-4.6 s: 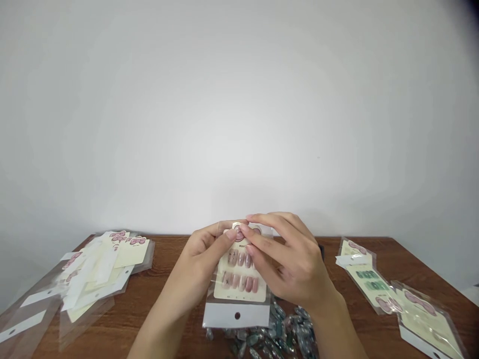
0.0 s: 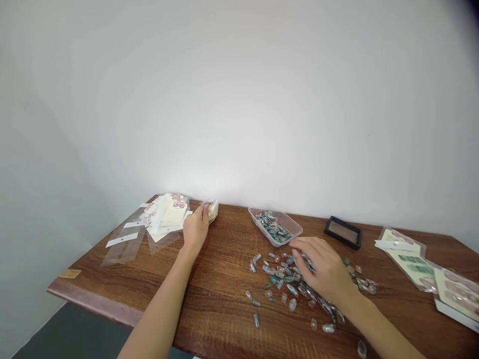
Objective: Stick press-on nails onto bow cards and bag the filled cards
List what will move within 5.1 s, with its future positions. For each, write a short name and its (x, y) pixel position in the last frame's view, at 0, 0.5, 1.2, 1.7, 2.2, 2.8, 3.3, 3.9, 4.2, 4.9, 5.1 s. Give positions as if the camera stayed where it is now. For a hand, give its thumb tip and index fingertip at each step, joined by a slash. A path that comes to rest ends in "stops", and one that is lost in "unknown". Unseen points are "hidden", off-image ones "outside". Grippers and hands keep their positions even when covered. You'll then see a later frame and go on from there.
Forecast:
cream card with pink bow: (213, 211) (218, 210) (215, 210) (212, 206) (231, 207) (233, 212) (239, 220) (283, 222) (292, 222) (261, 255) (256, 255)
clear bag with white header: (212, 212) (216, 210) (212, 210) (210, 205) (229, 213) (232, 217) (218, 215) (232, 243) (230, 249) (230, 269) (230, 269)
blank bow card with clear bag: (213, 214) (219, 215) (220, 224) (213, 218) stops
left hand: (211, 215)/(207, 208) (216, 217)/(213, 210) (213, 211)/(210, 204) (214, 212)/(211, 204) (234, 228)/(239, 216) (233, 225)/(238, 218) (217, 208)/(218, 204) (235, 247)/(238, 248) (245, 253)/(234, 252) (250, 249)/(261, 237) (248, 247)/(257, 227)
right hand: (297, 252)/(289, 245) (229, 223)/(224, 211) (228, 238)/(226, 228) (225, 214)/(222, 210) (234, 216)/(229, 229) (235, 219)/(228, 225) (244, 229)/(238, 232) (293, 232)/(285, 227) (301, 231)/(292, 227) (278, 260)/(266, 271) (277, 264)/(264, 282)

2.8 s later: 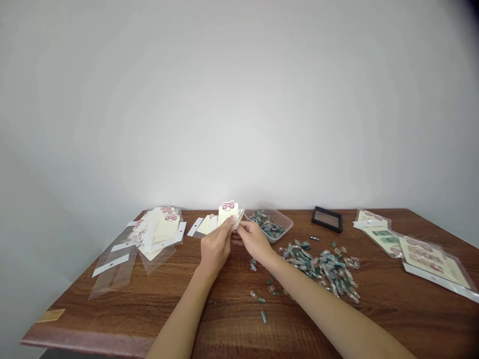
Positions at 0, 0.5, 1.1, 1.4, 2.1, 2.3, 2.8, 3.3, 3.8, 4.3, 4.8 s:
cream card with pink bow: (228, 216) (234, 223) (275, 218) (283, 217) (259, 252) (255, 254) (233, 235) (235, 238) (234, 238) (235, 237) (238, 238)
clear bag with white header: (228, 221) (214, 221) (230, 248) (229, 253) (232, 272) stops
left hand: (229, 229)/(233, 222) (211, 215)/(212, 211) (233, 251)/(237, 251) (244, 255)/(233, 255) (248, 248)/(257, 236) (246, 247)/(252, 227) (222, 221)/(236, 213) (227, 223)/(241, 216) (227, 223)/(239, 215) (226, 223)/(237, 214) (230, 226)/(234, 216)
right hand: (231, 222)/(224, 230) (240, 231)/(235, 235) (285, 226)/(277, 223) (292, 225)/(284, 222) (276, 254)/(266, 267) (275, 258)/(265, 277) (287, 253)/(279, 251) (282, 268)/(278, 268) (282, 260)/(282, 265) (261, 285)/(265, 289) (262, 284)/(260, 281)

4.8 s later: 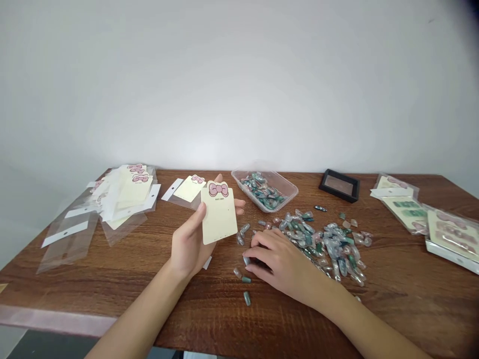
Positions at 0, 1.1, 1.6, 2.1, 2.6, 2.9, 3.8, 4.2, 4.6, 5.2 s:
cream card with pink bow: (219, 212) (256, 255) (255, 256) (256, 259) (232, 230) (223, 221) (218, 219) (219, 219) (218, 219) (244, 241)
pale silvery press-on nail: (246, 260) (252, 251) (251, 251) (250, 254) hidden hidden hidden hidden hidden (235, 233)
left hand: (206, 198)/(218, 180) (242, 228)/(264, 218) (242, 227)/(266, 221) (260, 258)/(264, 222) (239, 218)/(229, 196) (231, 209)/(227, 191) (226, 210)/(222, 191) (226, 210)/(227, 195) (225, 211)/(220, 191) (230, 212)/(246, 203)
right hand: (249, 263)/(247, 259) (255, 258)/(256, 250) (254, 257)/(254, 251) (257, 257)/(255, 249) (289, 225)/(284, 223) (264, 239)/(254, 234) (251, 258)/(246, 257) (250, 264)/(248, 256) (250, 258)/(248, 255) (254, 260)/(249, 250)

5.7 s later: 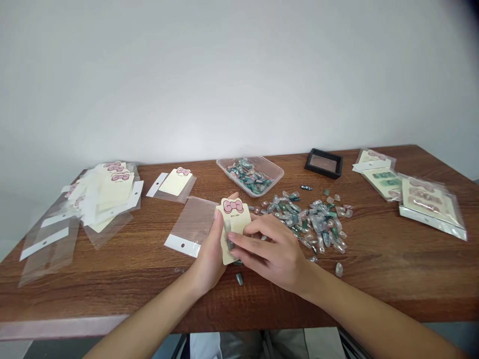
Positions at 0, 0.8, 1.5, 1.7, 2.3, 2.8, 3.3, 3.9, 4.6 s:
cream card with pink bow: (237, 230) (232, 226) (201, 205) (200, 205) (201, 207) stops
pale silvery press-on nail: (228, 225) (223, 220) (188, 203) stops
grey glitter press-on nail: (230, 243) (225, 238) hidden hidden hidden (193, 217) stops
translucent press-on nail: hidden hidden hidden hidden hidden (275, 219) (338, 163) (351, 179) (355, 178)
left hand: (221, 204)/(242, 195) (218, 201)/(233, 191) (214, 203)/(200, 177) (211, 201)/(200, 176) (206, 202)/(205, 180) stops
right hand: (237, 247)/(230, 237) (229, 257)/(223, 231) (289, 206)/(279, 188) (265, 224)/(258, 223) (278, 233)/(265, 230) (278, 220)/(278, 226) (335, 188)/(340, 162) (349, 171)/(379, 151) (352, 173)/(373, 158)

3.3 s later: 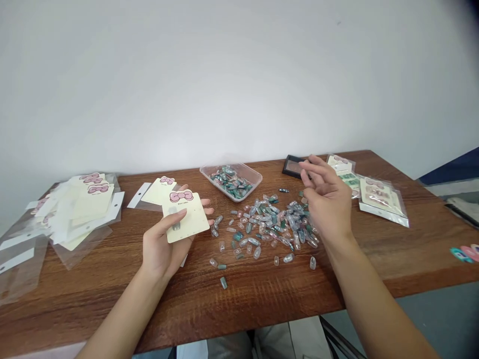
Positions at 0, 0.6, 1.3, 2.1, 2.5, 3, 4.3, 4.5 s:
translucent press-on nail: (302, 168) (314, 181) (317, 180) (324, 166) (311, 183) hidden hidden hidden
right hand: (303, 189)/(303, 166) (312, 173)/(333, 156) (314, 175)/(329, 162) (325, 177)/(337, 165) (329, 181)/(323, 184) (283, 228)/(279, 231) (277, 217)/(277, 218) (277, 214)/(277, 216)

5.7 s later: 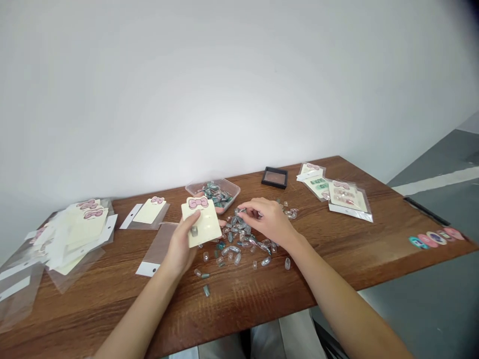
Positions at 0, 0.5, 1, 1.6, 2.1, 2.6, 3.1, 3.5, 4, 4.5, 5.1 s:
cream card with pink bow: (201, 221) (216, 239) (219, 242) (220, 243) (219, 241) (201, 229) stops
pale silvery press-on nail: hidden (207, 235) (211, 239) (213, 241) (210, 239) (191, 227) stops
grey glitter press-on nail: (194, 231) (209, 249) (212, 253) (213, 255) (212, 256) (194, 242) stops
pale teal press-on nail: (237, 210) (218, 238) (217, 239) (216, 238) (217, 235) (196, 224) stops
left hand: (203, 210)/(202, 194) (202, 218)/(216, 209) (207, 223)/(223, 214) (207, 224)/(222, 216) (222, 232)/(218, 209) (205, 219)/(197, 202) stops
right hand: (240, 214)/(240, 211) (223, 239)/(222, 238) (222, 241)/(220, 238) (222, 241)/(220, 238) (220, 243)/(222, 238) (253, 229)/(250, 233) (254, 226)/(250, 226) (252, 219)/(246, 218) (252, 217)/(254, 221) (250, 215)/(247, 216) (253, 209)/(251, 206)

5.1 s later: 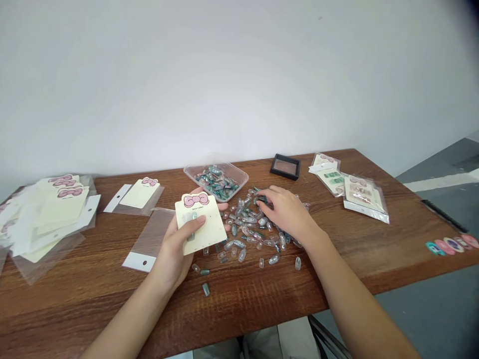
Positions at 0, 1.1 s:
left hand: (207, 212)/(195, 189) (188, 202)/(201, 187)
right hand: (262, 201)/(258, 196) (252, 201)/(247, 197)

